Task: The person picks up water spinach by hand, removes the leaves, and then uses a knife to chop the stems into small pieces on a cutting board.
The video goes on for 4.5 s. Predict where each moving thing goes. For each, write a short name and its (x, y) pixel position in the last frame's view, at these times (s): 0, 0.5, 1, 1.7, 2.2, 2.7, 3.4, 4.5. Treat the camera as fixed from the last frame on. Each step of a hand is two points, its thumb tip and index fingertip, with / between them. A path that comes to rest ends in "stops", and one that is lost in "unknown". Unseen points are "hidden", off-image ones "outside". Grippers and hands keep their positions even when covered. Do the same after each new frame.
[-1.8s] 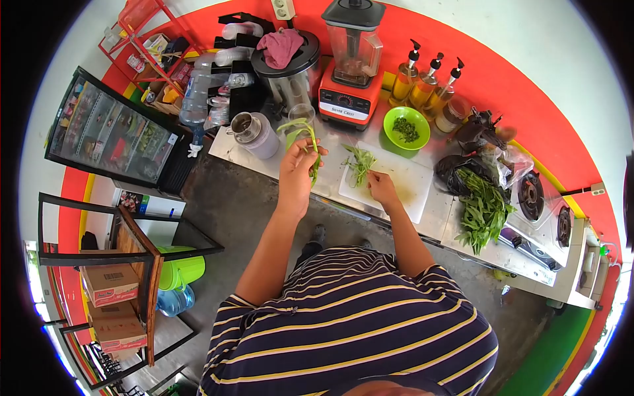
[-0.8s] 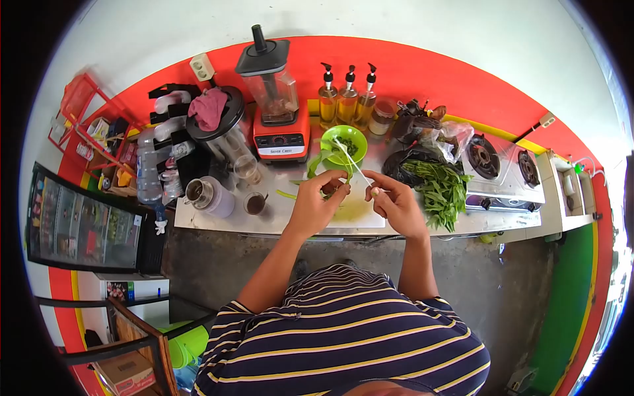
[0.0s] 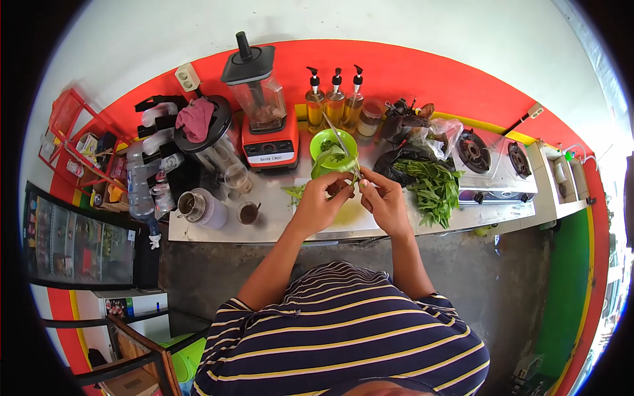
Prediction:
kitchen knife: (348, 154) (312, 185) (327, 212) (353, 164) (350, 159) (330, 146) (294, 156) (364, 192)
water spinach stalk: (343, 165) (278, 174) (254, 203) (338, 198) (354, 204) (334, 198) (267, 210) (324, 202)
water spinach leaf: hidden hidden hidden hidden (381, 169) (366, 152) (321, 159) hidden
left hand: (351, 187)/(354, 176) (278, 190)/(280, 184) (250, 205)/(254, 201) (325, 159)/(335, 164) (351, 161)/(361, 168) (332, 153)/(343, 155) (242, 175)/(253, 176) (324, 179)/(325, 177)
right hand: (361, 181)/(357, 168) (321, 194)/(319, 191) (317, 204)/(320, 199) (362, 185)/(366, 173) (360, 181)/(365, 157) (339, 166)/(341, 142) (308, 168)/(304, 159) (362, 201)/(365, 215)

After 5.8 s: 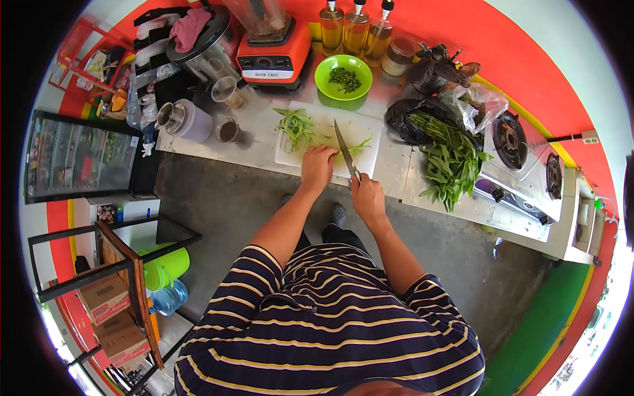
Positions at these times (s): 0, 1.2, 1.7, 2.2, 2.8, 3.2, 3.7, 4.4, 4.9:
kitchen knife: (348, 156) (360, 132) (378, 124) (352, 154) (329, 171) (334, 175) (335, 173) (330, 172) (324, 172)
water spinach stalk: (336, 154) (328, 144) (360, 157) (347, 131) (335, 145) (339, 146) (342, 143) (338, 139) (331, 141)
left hand: (333, 156)/(336, 149) (326, 143)/(330, 139) (366, 137)/(372, 134) (347, 139)/(356, 139) (330, 148)/(339, 149) (334, 151)/(345, 151) (339, 151)/(350, 149) (334, 149)/(344, 147) (328, 148)/(336, 148)
right hand: (353, 176)/(360, 176) (363, 160)/(369, 159) (367, 158)/(366, 161) (364, 175)/(368, 171) (352, 193)/(358, 181) (357, 198)/(363, 187) (356, 196)/(366, 184) (352, 194)/(362, 182) (349, 193)/(359, 179)

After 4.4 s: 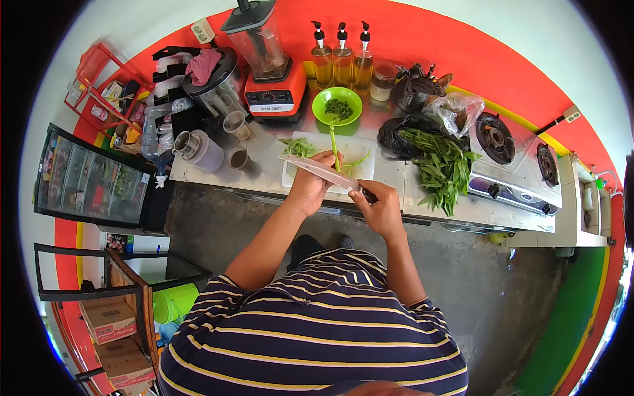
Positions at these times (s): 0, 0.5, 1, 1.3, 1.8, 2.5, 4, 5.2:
kitchen knife: (330, 175) (325, 176) (327, 175) (331, 175) (334, 178) (336, 175) (342, 151) (372, 149)
water spinach stalk: (334, 147) (328, 148) (333, 148) (339, 151) (342, 159) (349, 165) (358, 157) (309, 162)
left hand: (331, 155)/(340, 154) (326, 154)/(334, 154) (329, 155)/(337, 156) (334, 158)/(341, 158) (337, 149)/(347, 152) (344, 156)/(355, 160) (356, 166)/(361, 168) (312, 169)/(311, 171)
right hand: (351, 192)/(358, 182) (348, 192)/(356, 181) (350, 191)/(359, 180) (354, 192)/(362, 181) (357, 194)/(365, 183) (359, 192)/(365, 181) (365, 178)/(371, 168) (382, 168)/(385, 168)

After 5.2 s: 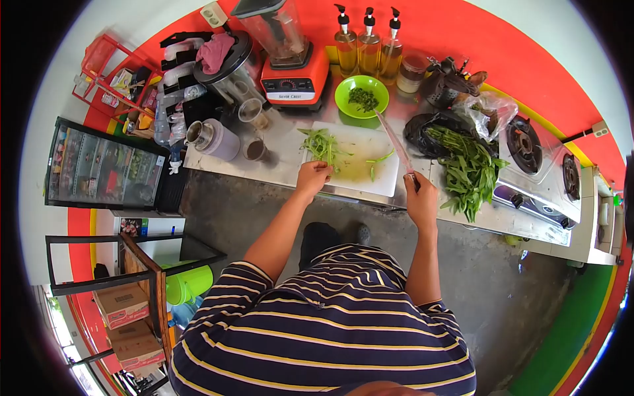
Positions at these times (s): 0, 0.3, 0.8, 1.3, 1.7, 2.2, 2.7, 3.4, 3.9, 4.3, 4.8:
kitchen knife: (399, 150) (379, 164) (411, 173) (444, 192) (389, 172) (350, 168) (360, 166) (365, 168) (352, 176) (343, 182) (343, 184)
forked water spinach stem piece: (376, 161) (376, 161) (372, 161) (371, 158) (370, 152) (342, 134) (369, 137) (372, 147) (358, 156) (347, 166) (350, 170)
left hand: (333, 164)/(331, 166) (336, 163)/(332, 161) (365, 166)/(365, 156) (370, 158)/(369, 155) (366, 156)/(372, 154) (343, 148)/(351, 142) (365, 150)/(370, 140) (370, 147)/(378, 145) (353, 151)/(360, 154) (341, 162)/(349, 167) (343, 154)/(348, 165)
right hand: (409, 173)/(411, 171) (390, 187)/(391, 189) (417, 196)/(420, 197) (444, 220)/(445, 219) (400, 197)/(401, 192) (372, 186)/(377, 174) (390, 187)/(397, 175) (396, 193)/(403, 180) (379, 198)/(388, 185) (368, 203)/(376, 189) (370, 206)/(378, 192)

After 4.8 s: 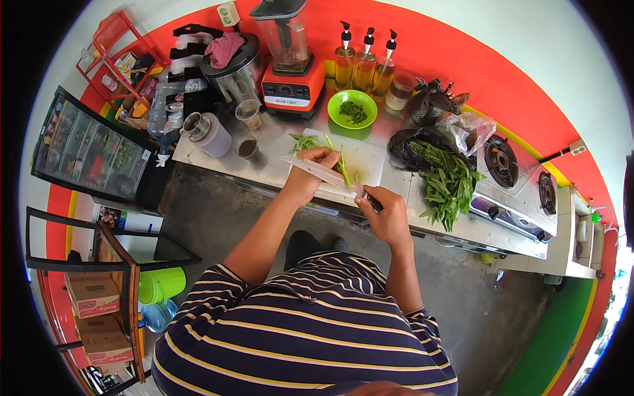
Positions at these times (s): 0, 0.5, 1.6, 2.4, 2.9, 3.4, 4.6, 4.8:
kitchen knife: (334, 178) (337, 176) (360, 169) (370, 169) (369, 181) (331, 178) (354, 168) (351, 168)
forked water spinach stem piece: (342, 165) (349, 173) (357, 169) (322, 163) (323, 161) (323, 161) hidden hidden
left hand: (337, 150)/(340, 161) (339, 150)/(348, 156) (352, 182)/(352, 187) (320, 176)/(321, 177) (315, 173)/(314, 177) (300, 163)/(299, 163) (341, 171)/(345, 164) (342, 171)/(345, 165)
right hand: (358, 199)/(366, 188) (363, 196)/(368, 186) (366, 184)/(375, 184) (374, 185)/(381, 183) (364, 197)/(371, 202) (322, 193)/(330, 200) (348, 185)/(354, 193) (346, 185)/(353, 194)

